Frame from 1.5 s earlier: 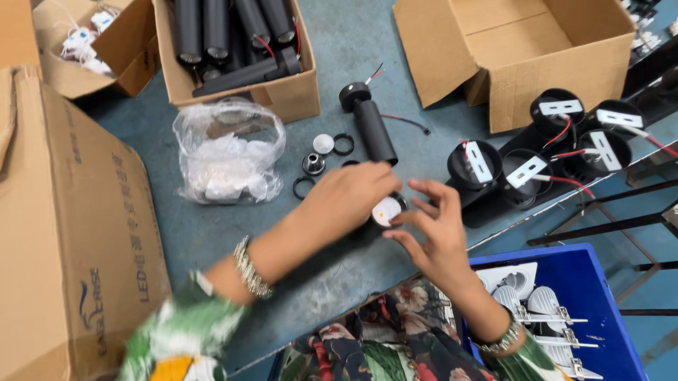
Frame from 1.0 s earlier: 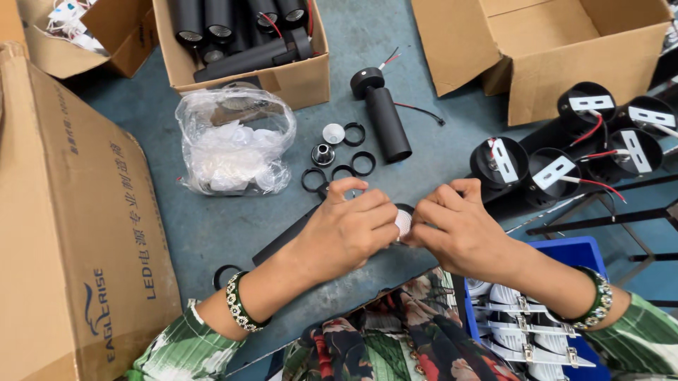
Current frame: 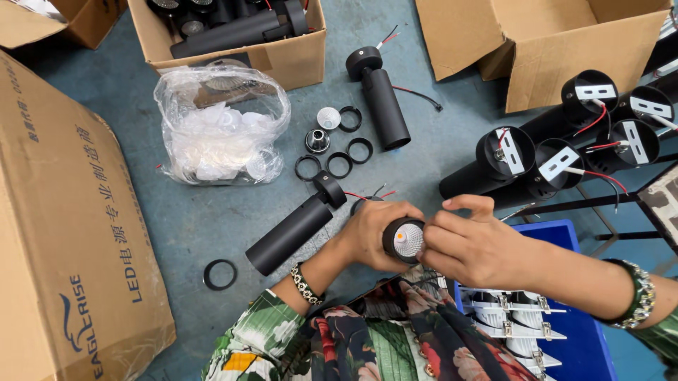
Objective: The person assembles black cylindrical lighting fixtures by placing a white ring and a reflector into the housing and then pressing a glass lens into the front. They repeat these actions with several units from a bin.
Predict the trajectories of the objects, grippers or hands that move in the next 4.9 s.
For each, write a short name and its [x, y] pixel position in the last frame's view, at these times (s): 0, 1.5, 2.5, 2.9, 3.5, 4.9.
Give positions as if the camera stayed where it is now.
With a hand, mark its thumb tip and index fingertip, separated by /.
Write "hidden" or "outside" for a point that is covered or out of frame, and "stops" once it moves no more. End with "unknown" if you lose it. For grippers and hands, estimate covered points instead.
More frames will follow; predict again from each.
black cylindrical spotlight housing: [394, 235] [385, 222] [392, 224] stops
black retaining ring: [408, 239] [387, 224] [400, 223] stops
round faceted clear lens: [408, 239] [387, 224] [400, 223] stops
left hand: [412, 262]/[418, 224] [400, 245]/[404, 210] [408, 250]/[413, 208] stops
right hand: [435, 260]/[429, 255] outside [435, 251]/[414, 236] [433, 248]/[415, 234] [427, 248]/[423, 231] [433, 252]/[425, 233]

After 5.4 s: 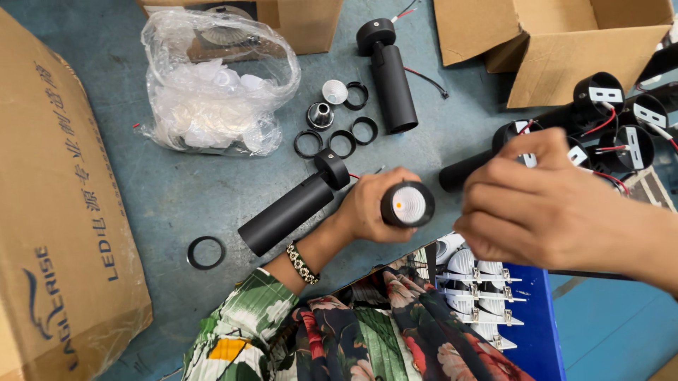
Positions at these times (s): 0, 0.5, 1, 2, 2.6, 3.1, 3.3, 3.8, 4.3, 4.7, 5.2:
black cylindrical spotlight housing: [396, 203] [395, 204] [395, 204] [393, 205] [400, 204] [402, 205] [401, 206] [403, 206] [408, 211] [402, 205] [401, 204]
black retaining ring: [409, 204] [409, 205] [410, 205] [407, 207] [421, 203] [422, 204] [422, 205] [427, 205] [431, 210] [425, 205] [423, 204]
round faceted clear lens: [409, 204] [409, 205] [410, 205] [407, 207] [421, 203] [422, 204] [422, 205] [427, 206] [432, 214] [425, 205] [423, 204]
left hand: [412, 228]/[418, 189] [410, 227]/[415, 188] [410, 227]/[414, 188] [408, 229]/[414, 191] [428, 224]/[414, 174] [427, 224]/[415, 177] [429, 224]/[413, 176] [429, 226]/[414, 176] [424, 229]/[414, 181] [423, 228]/[418, 177] [428, 223]/[417, 176]
right hand: [465, 229]/[471, 220] [418, 231]/[417, 218] [427, 223]/[417, 220] [420, 223]/[419, 217] [434, 227]/[428, 217] [427, 226]/[432, 220] [429, 238]/[439, 197] [428, 238]/[422, 191] [448, 240]/[413, 192] [448, 235]/[444, 201] [425, 227]/[440, 226]

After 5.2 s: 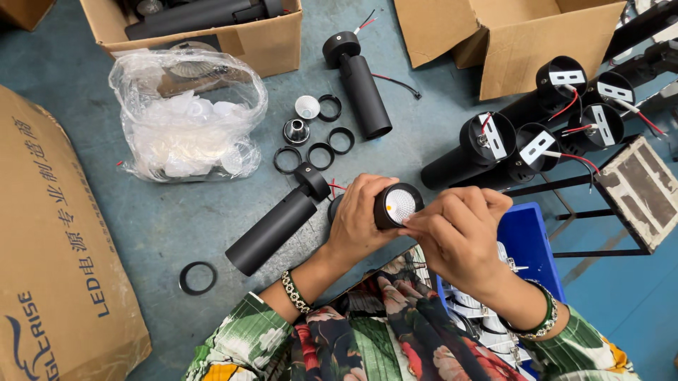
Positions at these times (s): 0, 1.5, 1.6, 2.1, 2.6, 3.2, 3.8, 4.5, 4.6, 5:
black retaining ring: [400, 205] [403, 204] [401, 204] [400, 203] [400, 205] [398, 206] [403, 206] [401, 208] [397, 211] [389, 221]
round faceted clear lens: [400, 205] [403, 204] [401, 204] [400, 203] [400, 205] [398, 206] [403, 206] [401, 208] [397, 211] [389, 221]
left hand: [410, 222]/[391, 178] [408, 226]/[391, 179] [407, 226]/[390, 179] [411, 226]/[389, 178] [414, 226]/[388, 178] [407, 225]/[388, 179] [408, 228]/[390, 179] [405, 234]/[397, 184] [397, 241]/[403, 190] [405, 259]/[405, 191]
right hand: [404, 227]/[417, 225] [436, 215]/[442, 213] [441, 219]/[441, 209] [401, 232]/[407, 217] [405, 224]/[407, 222] [409, 222]/[416, 204] [420, 192]/[421, 184] [440, 196]/[429, 179] [447, 210]/[423, 197] [439, 230]/[412, 219]

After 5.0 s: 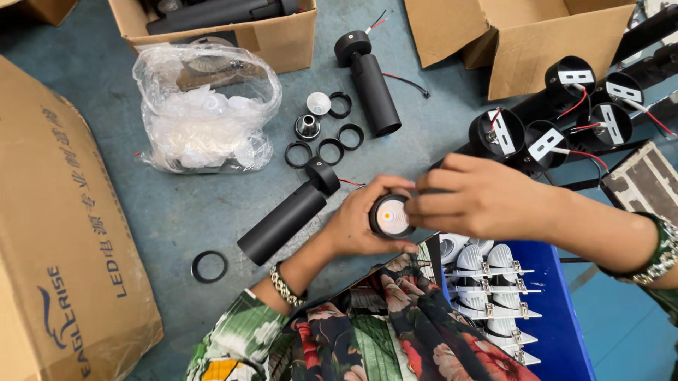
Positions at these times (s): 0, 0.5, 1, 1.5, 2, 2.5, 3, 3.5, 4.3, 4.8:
black retaining ring: [393, 216] [394, 206] [394, 207] [395, 201] [390, 219] [399, 213] [399, 215] [406, 208] [395, 199] [383, 212]
round faceted clear lens: [393, 216] [394, 206] [394, 207] [395, 201] [390, 219] [396, 214] [401, 211] [405, 208] [395, 199] [384, 213]
left hand: [409, 254]/[410, 187] [398, 241]/[412, 206] [400, 239]/[411, 206] [402, 235]/[411, 184] [407, 245]/[403, 199] [413, 242]/[412, 191] [411, 241]/[416, 183] [429, 226]/[406, 183] [403, 237]/[403, 178] [388, 247]/[409, 198]
right hand: [442, 225]/[416, 214] [428, 231]/[413, 215] [423, 237]/[422, 220] [425, 223]/[412, 212] [423, 234]/[410, 230] [423, 244]/[413, 224] [418, 245]/[407, 224] [418, 246]/[412, 224] [411, 251]/[424, 192] [368, 233]/[385, 187]

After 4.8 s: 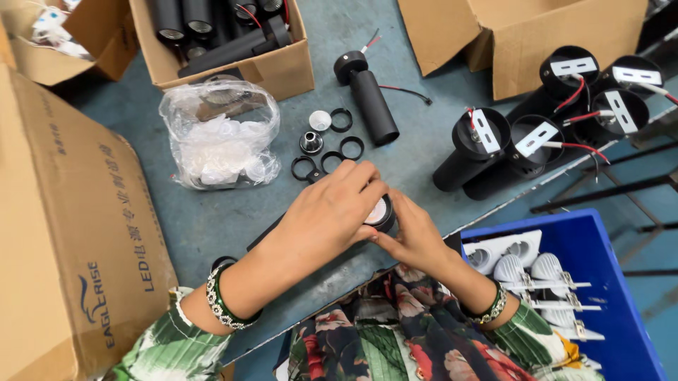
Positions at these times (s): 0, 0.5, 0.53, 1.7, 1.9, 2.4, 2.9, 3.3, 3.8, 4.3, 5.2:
black cylindrical spotlight housing: [383, 215] [381, 220] [381, 220] [370, 219] [371, 218] [380, 222] [379, 220] [380, 220] [369, 223] [365, 214] [371, 209]
black retaining ring: [374, 210] [370, 215] [369, 215] [361, 216] [361, 215] [372, 218] [368, 217] [370, 216] [305, 118] [298, 121] [284, 126]
round faceted clear lens: [375, 211] [372, 217] [371, 217] [361, 223] [361, 222] [371, 225] [368, 221] [369, 222] [372, 218] [368, 210] [374, 208]
left hand: [373, 239]/[383, 191] [369, 245]/[377, 191] [369, 245]/[376, 192] [377, 232]/[372, 202] [378, 230]/[375, 203] [386, 229]/[384, 212] [382, 227]/[378, 214] [387, 230]/[380, 212] [305, 90]/[310, 105] [315, 122]/[302, 111] [376, 195]/[370, 188]
right hand: [370, 234]/[380, 189] [367, 235]/[373, 192] [366, 235]/[373, 192] [378, 234]/[370, 202] [381, 232]/[372, 205] [387, 234]/[377, 209] [379, 236]/[374, 208] [386, 236]/[376, 206] [369, 247]/[367, 196] [470, 296]/[508, 251] [366, 234]/[378, 211]

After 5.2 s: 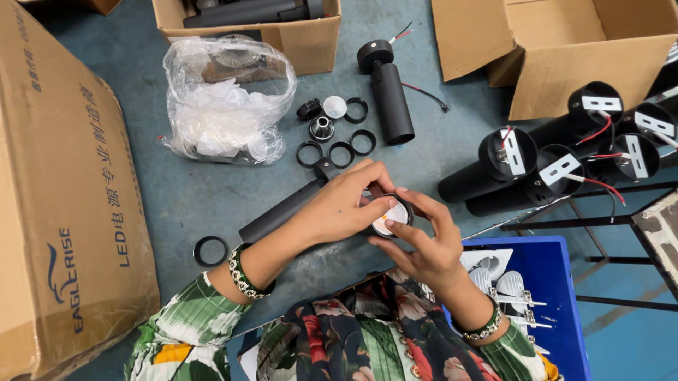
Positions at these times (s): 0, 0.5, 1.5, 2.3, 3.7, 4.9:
black cylindrical spotlight housing: [388, 217] [385, 221] [386, 220] [388, 218] [388, 211] [420, 239]
round faceted clear lens: [391, 216] [388, 220] [389, 220] [390, 218] [390, 212] [343, 196]
left hand: [394, 203]/[388, 194] [388, 209]/[391, 197] [394, 209]/[393, 196] [394, 204]/[396, 194] [387, 202]/[390, 184] [346, 199]/[356, 176]
right hand: [373, 240]/[392, 220] [371, 232]/[399, 222] [373, 235]/[396, 223] [376, 235]/[395, 223] [374, 232]/[403, 213] [412, 268]/[425, 219]

